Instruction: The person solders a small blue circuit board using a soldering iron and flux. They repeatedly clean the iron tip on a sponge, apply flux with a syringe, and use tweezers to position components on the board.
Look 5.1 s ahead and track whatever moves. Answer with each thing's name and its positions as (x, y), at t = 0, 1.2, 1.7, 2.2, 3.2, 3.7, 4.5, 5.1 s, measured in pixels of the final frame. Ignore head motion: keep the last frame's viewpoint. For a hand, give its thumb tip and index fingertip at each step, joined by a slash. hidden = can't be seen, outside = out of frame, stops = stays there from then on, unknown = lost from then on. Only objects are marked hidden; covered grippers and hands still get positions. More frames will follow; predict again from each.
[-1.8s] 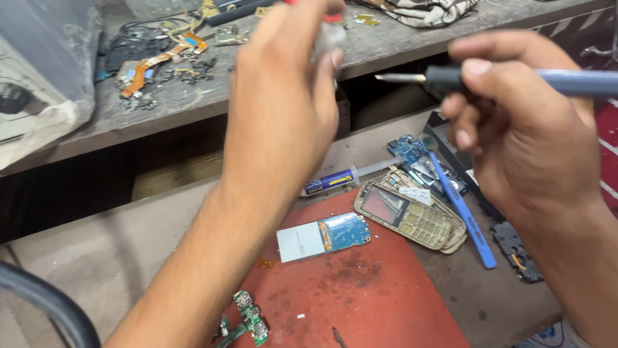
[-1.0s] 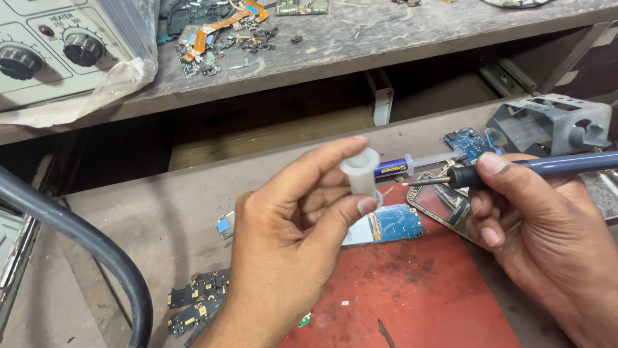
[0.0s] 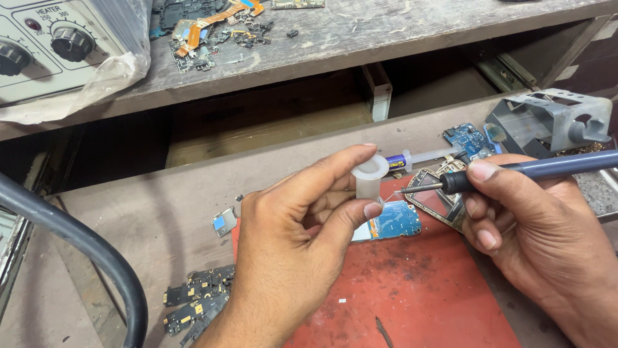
blue-handled soldering iron: (529, 171) (527, 173) (531, 173) (543, 167) (523, 188) (506, 213) (495, 219) (493, 220)
white plastic solder spool: (369, 186) (264, 181) (262, 175) stops
metal tweezers: hidden (294, 229) (306, 210) (299, 200) (335, 178) (330, 187) stops
left hand: (366, 206)/(369, 150) (261, 191)/(253, 142) (287, 227)/(276, 225) (286, 230)/(277, 221) (356, 195)/(348, 188) (356, 198)/(343, 197) (352, 197)/(341, 198) (352, 197)/(342, 204)
right hand: (484, 170)/(480, 188) (495, 167)/(485, 173) (501, 167)/(489, 173) (519, 159)/(506, 166) (480, 187)/(463, 181) (442, 221)/(436, 197) (431, 223)/(426, 205) (428, 223)/(424, 207)

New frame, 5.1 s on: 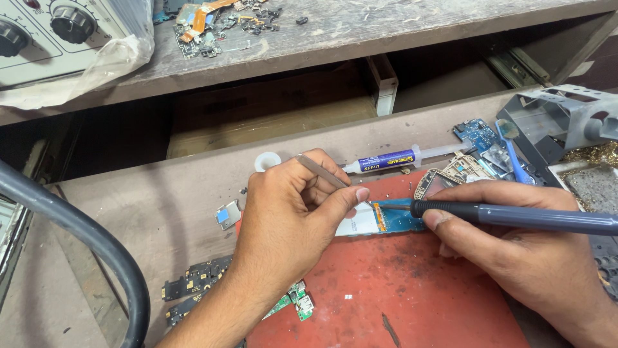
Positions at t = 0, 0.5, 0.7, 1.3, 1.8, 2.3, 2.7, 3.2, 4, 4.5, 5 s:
blue-handled soldering iron: (504, 216) (504, 223) (505, 223) (505, 226) (505, 228) (505, 229) (505, 230) (508, 232) (508, 235) stops
right hand: (436, 218)/(432, 201) (438, 223)/(433, 206) (437, 223)/(432, 205) (439, 224)/(435, 207) (440, 226)/(436, 207) (440, 227)/(433, 208) (443, 229)/(436, 209) (444, 232)/(439, 212) (444, 235)/(442, 215) (444, 237)/(441, 220) (445, 239)/(443, 220)

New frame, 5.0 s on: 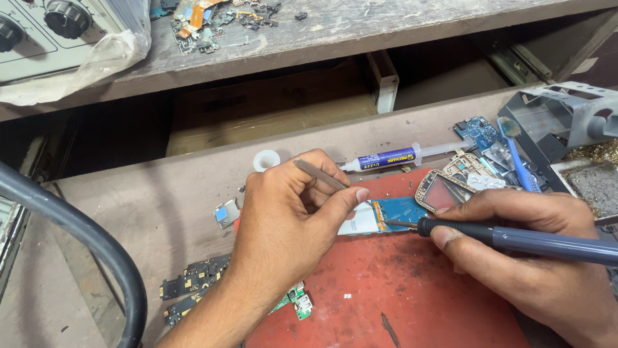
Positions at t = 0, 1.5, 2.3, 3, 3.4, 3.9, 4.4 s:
blue-handled soldering iron: (512, 239) (514, 240) (536, 224) (561, 194) (570, 192) (575, 176) (576, 174)
metal tweezers: (333, 183) (333, 183) (339, 184) (373, 213) (378, 210) (404, 202) (395, 208)
blue circuit board with white display: (380, 217) (380, 217) (380, 217) (380, 216) (380, 215) (392, 214) (396, 208)
beige phone front housing: (445, 194) (445, 194) (445, 194) (445, 194) (472, 211) (472, 218) (470, 217)
left hand: (359, 190)/(344, 203) (359, 191)/(344, 202) (363, 191)/(350, 198) (363, 245)/(376, 201) (339, 231)/(370, 200) (376, 194)/(402, 185) (379, 206)/(394, 185)
right hand: (447, 239)/(444, 220) (450, 242)/(446, 223) (477, 218)/(473, 203) (524, 180)/(512, 167) (530, 177)/(517, 166) (559, 166)/(547, 171) (567, 164)/(553, 171)

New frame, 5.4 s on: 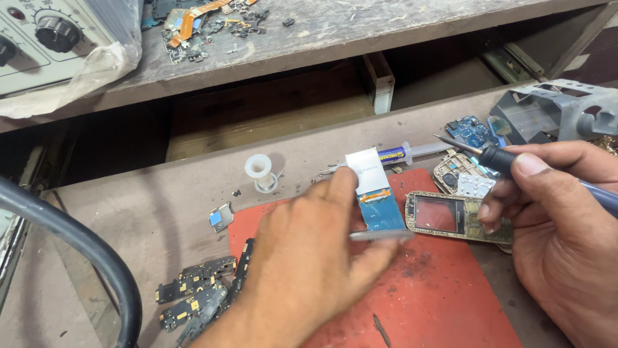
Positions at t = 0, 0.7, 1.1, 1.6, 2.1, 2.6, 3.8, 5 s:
blue-handled soldering iron: (548, 178) (544, 180) (544, 180) (545, 184) (510, 228) (499, 237) (501, 236) (501, 242)
metal tweezers: (365, 236) (376, 250) (399, 296) (377, 250) (333, 148) (329, 166) (337, 171) (342, 173)
blue circuit board with white display: (375, 195) (366, 193) (382, 220) (370, 214) stops
left hand: (390, 238)/(343, 202) (379, 243)/(344, 196) (384, 269)/(357, 217) (376, 248)/(342, 188) (340, 175)/(337, 163) (342, 184)/(326, 180) (355, 184)/(338, 179) (357, 185)/(344, 174)
right hand: (532, 165)/(509, 166) (525, 167)/(506, 167) (523, 168)/(503, 167) (519, 172)/(500, 163) (464, 217)/(438, 195) (425, 239)/(421, 211) (428, 232)/(426, 212) (434, 232)/(428, 215)

